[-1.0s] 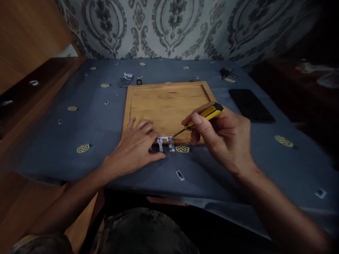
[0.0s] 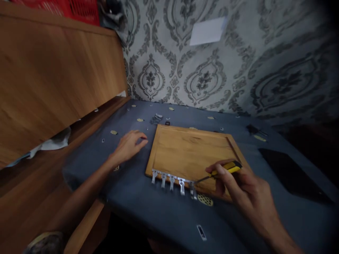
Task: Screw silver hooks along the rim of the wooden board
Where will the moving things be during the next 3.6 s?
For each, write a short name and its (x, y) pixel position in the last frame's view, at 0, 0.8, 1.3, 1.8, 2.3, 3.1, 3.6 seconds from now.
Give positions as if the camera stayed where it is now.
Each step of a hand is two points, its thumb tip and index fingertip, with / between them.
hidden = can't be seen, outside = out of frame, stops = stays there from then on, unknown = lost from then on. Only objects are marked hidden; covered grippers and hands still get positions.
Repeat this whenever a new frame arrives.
yellow and black screwdriver: (221, 170) (230, 173) (230, 172) (234, 174) stops
left hand: (146, 141)/(147, 141) (149, 131)/(147, 127) (145, 132)/(146, 133) (143, 131)/(143, 132) (185, 170)/(185, 172) (189, 184)/(191, 190) (189, 183)/(191, 190)
right hand: (213, 166)/(209, 174) (222, 163)/(222, 188) (221, 164)/(214, 174) (224, 165)/(221, 177) stops

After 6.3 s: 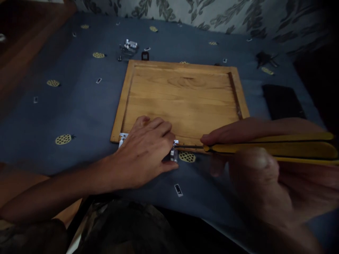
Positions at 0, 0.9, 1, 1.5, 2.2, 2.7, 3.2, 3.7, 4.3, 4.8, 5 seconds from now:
yellow and black screwdriver: hidden (229, 141) (232, 141) (232, 140) (284, 140) (264, 142) (273, 151) (259, 146) (240, 141) (238, 129) (241, 140)

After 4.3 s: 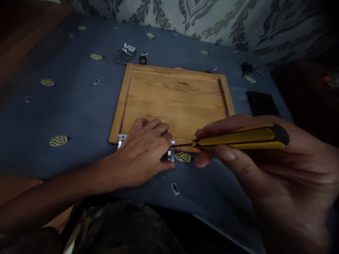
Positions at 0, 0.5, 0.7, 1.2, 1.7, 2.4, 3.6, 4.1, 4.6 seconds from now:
yellow and black screwdriver: (232, 140) (230, 130) (233, 139) (231, 140) (253, 139) (244, 142) (224, 140) (232, 140) (238, 139)
right hand: (202, 144)/(208, 136) (208, 138)/(209, 118) (200, 138)/(211, 132) (203, 138)/(212, 129) (235, 132)/(229, 135) (220, 135)/(223, 134) (199, 145)/(212, 123) unknown

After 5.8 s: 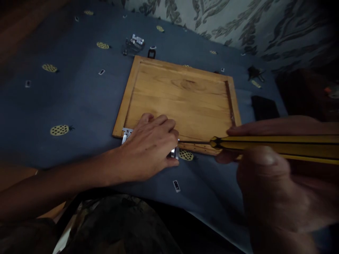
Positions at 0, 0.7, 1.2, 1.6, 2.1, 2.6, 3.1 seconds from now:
yellow and black screwdriver: hidden (252, 142) (246, 143) (245, 141) (247, 142) (249, 142) (245, 146)

